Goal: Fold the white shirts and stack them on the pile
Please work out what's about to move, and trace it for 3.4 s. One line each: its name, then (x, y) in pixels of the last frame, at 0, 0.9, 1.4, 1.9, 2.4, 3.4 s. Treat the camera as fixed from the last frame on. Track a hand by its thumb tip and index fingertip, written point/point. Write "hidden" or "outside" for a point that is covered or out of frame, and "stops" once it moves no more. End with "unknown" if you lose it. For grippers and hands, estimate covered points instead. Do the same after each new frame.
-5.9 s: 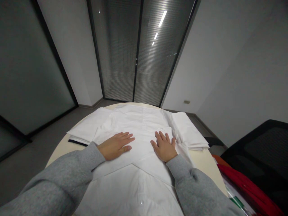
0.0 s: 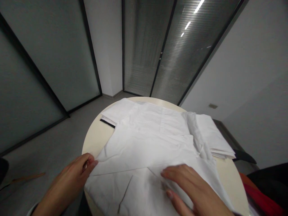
white shirt: (153, 157) (149, 147) (148, 154) stops
left hand: (97, 161)/(91, 170) (93, 159)/(94, 155) (121, 177)/(125, 155) (118, 173)/(124, 155) stops
right hand: (160, 173)/(154, 165) (114, 123)/(111, 122) (153, 162)/(149, 145) (164, 162)/(162, 146) (171, 162)/(162, 146) (171, 160)/(162, 147)

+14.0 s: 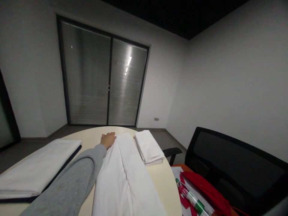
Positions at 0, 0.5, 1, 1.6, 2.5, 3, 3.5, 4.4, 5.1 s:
white shirt: (122, 183) (123, 194) outside outside outside outside outside outside (104, 185)
left hand: (115, 139)/(114, 135) (117, 138)/(115, 134) (126, 197)/(132, 191) (119, 212)/(110, 211) (116, 179)/(114, 165) (115, 179)/(114, 165) (119, 191)/(123, 174) (108, 210)/(116, 181) (96, 144)/(91, 137)

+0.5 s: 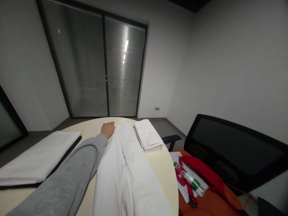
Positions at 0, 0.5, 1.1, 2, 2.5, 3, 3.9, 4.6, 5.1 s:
white shirt: (125, 177) (123, 200) (107, 207) (103, 198) (103, 198) (103, 198) (103, 198) (105, 170) (107, 174)
left hand: (116, 128)/(115, 124) (125, 181)/(131, 175) (119, 193)/(111, 192) (116, 165)/(114, 153) (115, 165)/(114, 153) (119, 175)/(123, 160) (108, 192)/(115, 167) (96, 134)/(90, 128) (100, 132)/(99, 133)

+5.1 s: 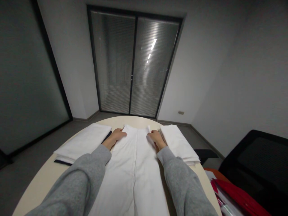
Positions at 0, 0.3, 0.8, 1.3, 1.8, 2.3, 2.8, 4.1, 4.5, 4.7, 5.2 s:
white shirt: (134, 177) (133, 183) outside outside (129, 211) (128, 208) (128, 208) (128, 208) (126, 212) (129, 199) (129, 184)
left hand: (128, 131)/(126, 132) (130, 128)/(129, 131) (127, 136)/(126, 134) (107, 168)/(113, 170) (120, 166)/(127, 155) (115, 169)/(124, 156) (133, 167)/(134, 151) unknown
right hand: (147, 133)/(149, 132) (147, 128)/(148, 128) (153, 143)/(152, 141) (162, 180)/(151, 174) (164, 177)/(151, 165) (136, 163)/(133, 148) (130, 164)/(131, 151) unknown

